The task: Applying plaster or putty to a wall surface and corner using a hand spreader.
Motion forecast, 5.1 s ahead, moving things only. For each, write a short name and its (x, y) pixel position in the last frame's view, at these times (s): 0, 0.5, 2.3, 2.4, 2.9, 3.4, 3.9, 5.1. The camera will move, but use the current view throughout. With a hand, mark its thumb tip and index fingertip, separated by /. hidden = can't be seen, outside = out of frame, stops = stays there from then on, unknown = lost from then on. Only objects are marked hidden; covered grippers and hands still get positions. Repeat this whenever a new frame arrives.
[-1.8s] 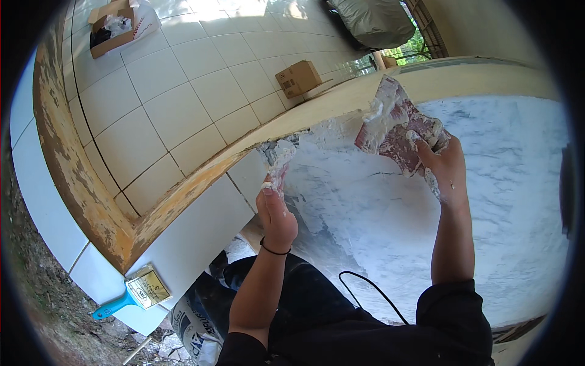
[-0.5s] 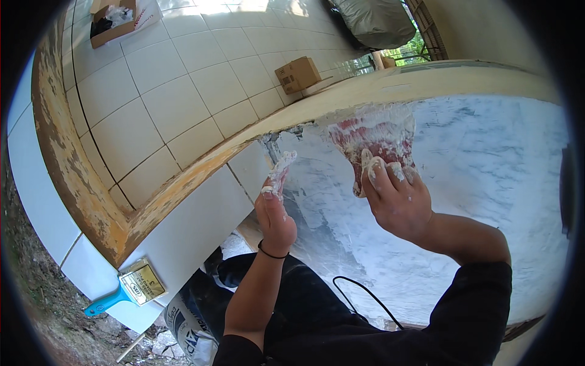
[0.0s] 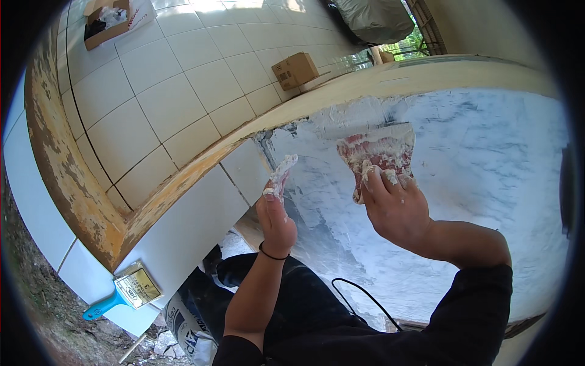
red plastic putty spreader: (378, 156) (385, 153) (344, 51) (337, 46) (343, 63) (362, 96) hidden (328, 110)
left hand: (265, 190)/(284, 165) (262, 190)/(281, 165) (257, 198)/(274, 172) (257, 199)/(275, 172) (254, 206)/(270, 180) (248, 211)/(265, 180) (250, 205)/(267, 177) (252, 214)/(264, 186)
right hand: (369, 188)/(373, 179) (375, 184)/(376, 173) (371, 77)/(371, 74) (363, 63)/(364, 60) (334, 58)/(334, 53) (356, 92)/(360, 89) (367, 98)/(370, 102) (326, 99)/(334, 99)

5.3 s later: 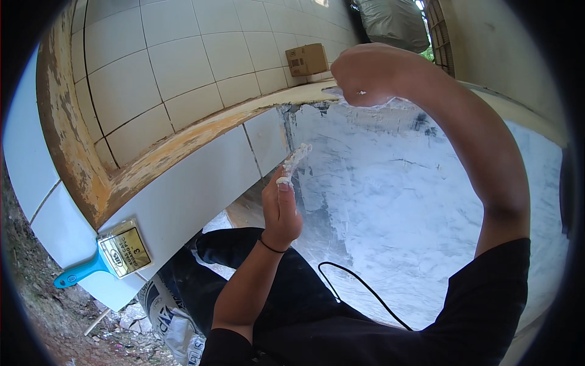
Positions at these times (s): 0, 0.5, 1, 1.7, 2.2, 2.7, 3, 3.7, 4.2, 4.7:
red plastic putty spreader: (361, 102) (398, 113) (399, 121) (378, 115) (364, 136) (344, 123) (339, 115) (345, 134) (330, 139) (328, 129)
left hand: (282, 180)/(294, 158) (288, 172)/(299, 154) (315, 126)/(326, 118) (306, 110)/(317, 104) (299, 103)/(310, 95) (286, 97)/(297, 86) (278, 100)/(292, 89) (272, 134)/(286, 119) (257, 135)/(272, 119) (277, 148)/(282, 138)
right hand: (366, 88)/(374, 90) (413, 122)/(410, 108) (409, 153)/(416, 155) (392, 146)/(392, 129) (374, 165)/(371, 145) (349, 154)/(349, 142) (340, 145)/(339, 132) (337, 162)/(339, 151) (336, 170)/(337, 153) (324, 152)/(331, 147)

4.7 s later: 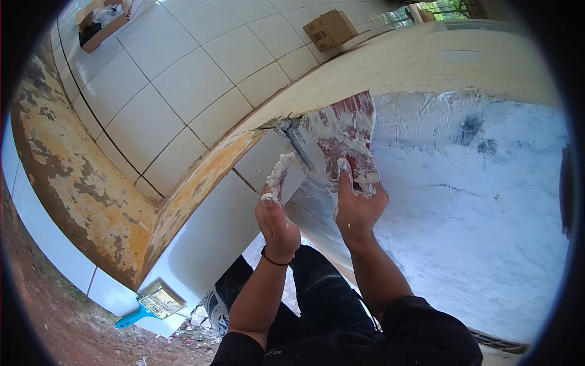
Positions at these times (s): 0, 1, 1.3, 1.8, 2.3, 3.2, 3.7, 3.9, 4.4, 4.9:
red plastic putty spreader: (344, 139) (322, 172) (290, 153) (347, 134) (358, 169) (320, 151) (325, 167) (333, 176) (350, 149) (354, 150)
left hand: (268, 197)/(284, 170) (260, 231)/(268, 197) (210, 299)/(181, 247) (207, 263)/(200, 205) (269, 154)/(288, 122) (191, 240)/(192, 185) (202, 238)/(205, 184) unknown
right hand: (343, 173)/(352, 163) (332, 202)/(337, 188) (319, 170)/(308, 156) (358, 156)/(345, 153) (367, 192)/(358, 188) (322, 173)/(327, 164) (346, 187)/(345, 176) (345, 202)/(346, 186) (346, 177)/(356, 171) (357, 176)/(361, 166)

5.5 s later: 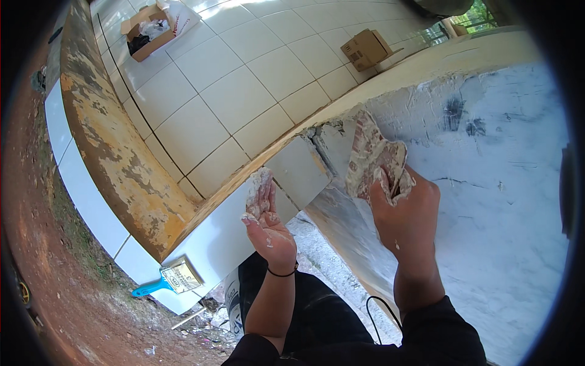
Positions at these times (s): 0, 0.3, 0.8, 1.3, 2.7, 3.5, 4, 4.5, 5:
red plastic putty spreader: (373, 157) (358, 145) (369, 154) (369, 160) (308, 185) (303, 184) (324, 184) (330, 144) (338, 145)
left hand: (239, 217)/(255, 179) (236, 217)/(253, 179) (237, 214)/(255, 176) (233, 211)/(250, 174) (238, 226)/(230, 199) (295, 212)/(260, 197) (320, 197)/(277, 184) (318, 161)/(322, 151) (323, 162)/(327, 150)
right hand: (375, 178)/(381, 168) (359, 173)/(364, 162) (369, 181)/(374, 165) (360, 185)/(373, 175) (332, 199)/(327, 190) (331, 227)/(335, 213) (328, 203)/(334, 189) (335, 171)/(342, 161) (342, 173)/(351, 166)

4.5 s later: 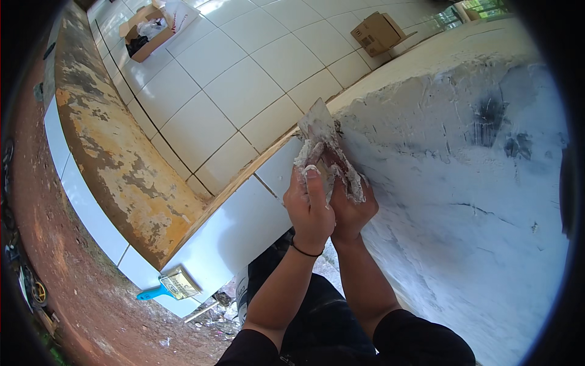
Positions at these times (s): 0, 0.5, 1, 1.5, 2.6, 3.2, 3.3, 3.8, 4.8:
red plastic putty spreader: (329, 146) (339, 147) (354, 168) (338, 188) (327, 186) (318, 194) (314, 176) (372, 343) outside
left hand: (312, 169)/(320, 155) (318, 172)/(326, 153) (328, 199)/(331, 168) (267, 233)/(279, 193) (228, 234)/(249, 201) (203, 239)/(219, 208) (204, 233)/(221, 205) (290, 349)/(310, 310) outside
right hand: (338, 176)/(346, 165) (345, 179)/(356, 170) (356, 201)/(368, 197) (348, 223)/(363, 216) (347, 197)/(354, 185) (334, 208)/(344, 196) (328, 203)/(347, 190) (383, 362)/(404, 340) outside

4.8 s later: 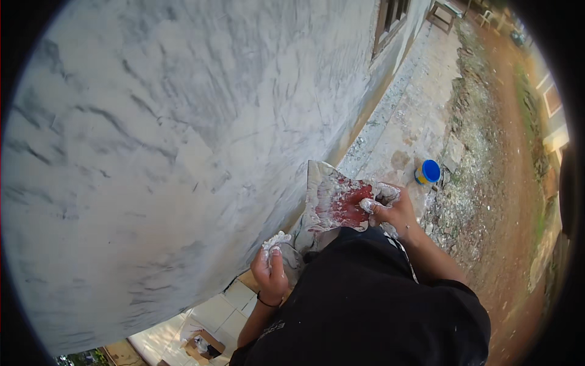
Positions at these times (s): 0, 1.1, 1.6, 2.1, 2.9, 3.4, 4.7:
red plastic putty spreader: (336, 199) (488, 81) (488, 37) (472, 12) (474, 8) outside (446, 7)
left hand: (275, 250)/(279, 238) (459, 57)/(462, 62) (467, 13)/(469, 16) outside/(457, 1) outside outside (442, 8)/(440, 8)
right hand: (363, 203)/(360, 196) (499, 92)/(497, 91) (496, 41)/(493, 43) (479, 15)/(477, 14) (480, 10)/(479, 11) outside (448, 8)/(448, 7)

